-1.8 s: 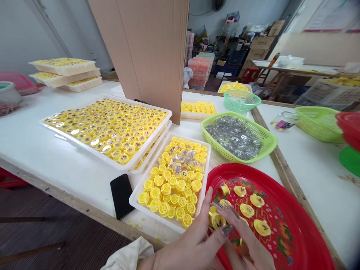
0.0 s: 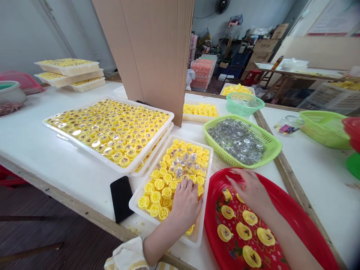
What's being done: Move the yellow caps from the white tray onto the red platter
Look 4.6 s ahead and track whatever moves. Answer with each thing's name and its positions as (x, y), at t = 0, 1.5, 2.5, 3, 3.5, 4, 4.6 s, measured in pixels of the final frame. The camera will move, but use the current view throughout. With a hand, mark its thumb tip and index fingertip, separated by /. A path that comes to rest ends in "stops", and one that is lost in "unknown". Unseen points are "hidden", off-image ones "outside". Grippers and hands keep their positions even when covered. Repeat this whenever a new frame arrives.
yellow cap: hidden (218, 214) (222, 224) (218, 231) (236, 188) (232, 186) (230, 185)
left hand: (199, 197)/(197, 188) (215, 220)/(218, 207) (217, 243)/(232, 220) (218, 230)/(217, 211) (210, 220)/(206, 199) (166, 191)/(168, 186) (188, 191)/(181, 185)
right hand: (231, 178)/(231, 171) (224, 215)/(219, 203) (228, 232)/(226, 215) (226, 244)/(222, 223) (233, 190)/(235, 200) (227, 187)/(233, 185) (225, 192)/(225, 190)

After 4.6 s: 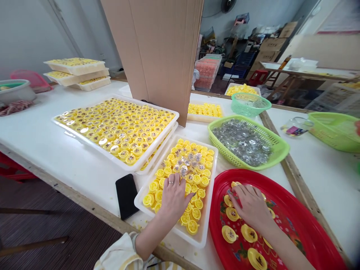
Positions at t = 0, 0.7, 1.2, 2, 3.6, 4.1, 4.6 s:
yellow cap: hidden (190, 196) (195, 197) (188, 193) (210, 220) hidden hidden
left hand: (193, 190)/(185, 184) (191, 200)/(192, 191) (196, 203)/(199, 192) (190, 198)/(192, 187) (210, 223)/(212, 207) (203, 208)/(204, 202) (176, 191)/(171, 185)
right hand: (231, 192)/(230, 190) (208, 176)/(207, 174) (205, 197)/(198, 187) (203, 187)/(199, 185) unknown

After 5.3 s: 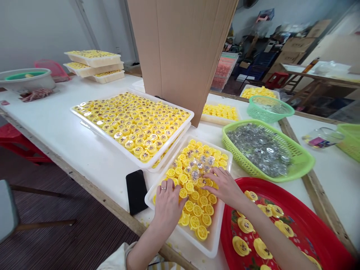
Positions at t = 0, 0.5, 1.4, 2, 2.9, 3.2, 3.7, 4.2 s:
yellow cap: hidden (195, 203) (221, 223) (228, 226) (229, 227) (227, 239) (243, 259) (286, 263)
left hand: (184, 196)/(181, 191) (193, 207)/(194, 199) (222, 231)/(223, 217) (226, 236)/(234, 221) (228, 235)/(233, 221) (225, 238)/(227, 222) (238, 239)/(239, 229) (252, 245)/(250, 226)
right hand: (204, 186)/(203, 179) (213, 211)/(209, 195) (236, 216)/(235, 225) (234, 223)/(229, 215) (236, 228)/(234, 223) (232, 240)/(234, 216) (257, 260)/(254, 238) outside/(289, 255)

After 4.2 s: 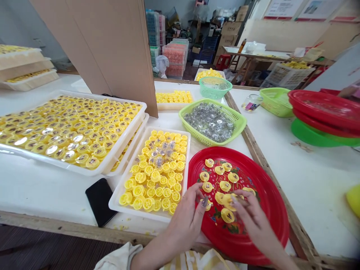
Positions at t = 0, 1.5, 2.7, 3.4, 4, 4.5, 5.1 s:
yellow cap: hidden hidden (146, 184) (163, 194) (168, 195) (168, 200) (180, 199)
left hand: (202, 200)/(202, 186) (129, 193)/(133, 187) (147, 189)/(145, 182) (166, 200)/(171, 195) (166, 210)/(172, 183) (171, 207)/(175, 183) (179, 199)/(181, 188)
right hand: (235, 203)/(232, 194) (162, 185)/(159, 187) (167, 181)/(163, 179) (177, 206)/(164, 196) (175, 204)/(167, 190) (182, 207)/(171, 195) (187, 204)/(185, 199)

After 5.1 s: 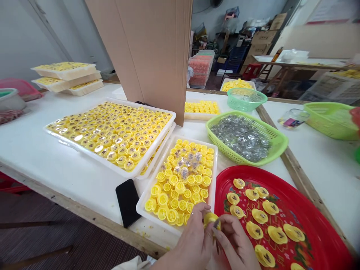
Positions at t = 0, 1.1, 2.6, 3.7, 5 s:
yellow cap: (211, 221) (250, 194) hidden (242, 209) (242, 209)
yellow cap: hidden hidden (193, 205) (197, 217) (230, 188)
left hand: (210, 221)/(210, 208) (181, 190)/(176, 183) (197, 214)/(200, 205) (211, 227)/(212, 212) (176, 185)/(175, 182)
right hand: (220, 230)/(217, 223) (239, 193)/(240, 189) (209, 205)/(205, 199) (211, 223)/(213, 202) (231, 182)/(230, 182)

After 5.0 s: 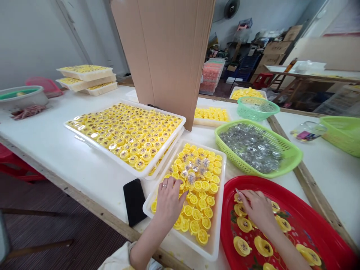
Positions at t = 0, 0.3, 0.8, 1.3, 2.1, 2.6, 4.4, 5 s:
yellow cap: hidden hidden hidden (190, 206) (204, 206) (207, 213) (232, 216) (261, 205)
left hand: (183, 189)/(182, 185) (182, 218)/(179, 207) (184, 222)/(180, 213) (192, 209)/(192, 205) (201, 202)/(203, 200) (211, 221)/(211, 204) (218, 225)/(215, 201) (184, 189)/(183, 184)
right hand: (239, 191)/(238, 192) (222, 189)/(217, 179) (200, 181)/(190, 179) (215, 189)/(211, 189) (212, 204)/(212, 197) (213, 212)/(212, 198) (235, 216)/(233, 210) (254, 202)/(252, 196)

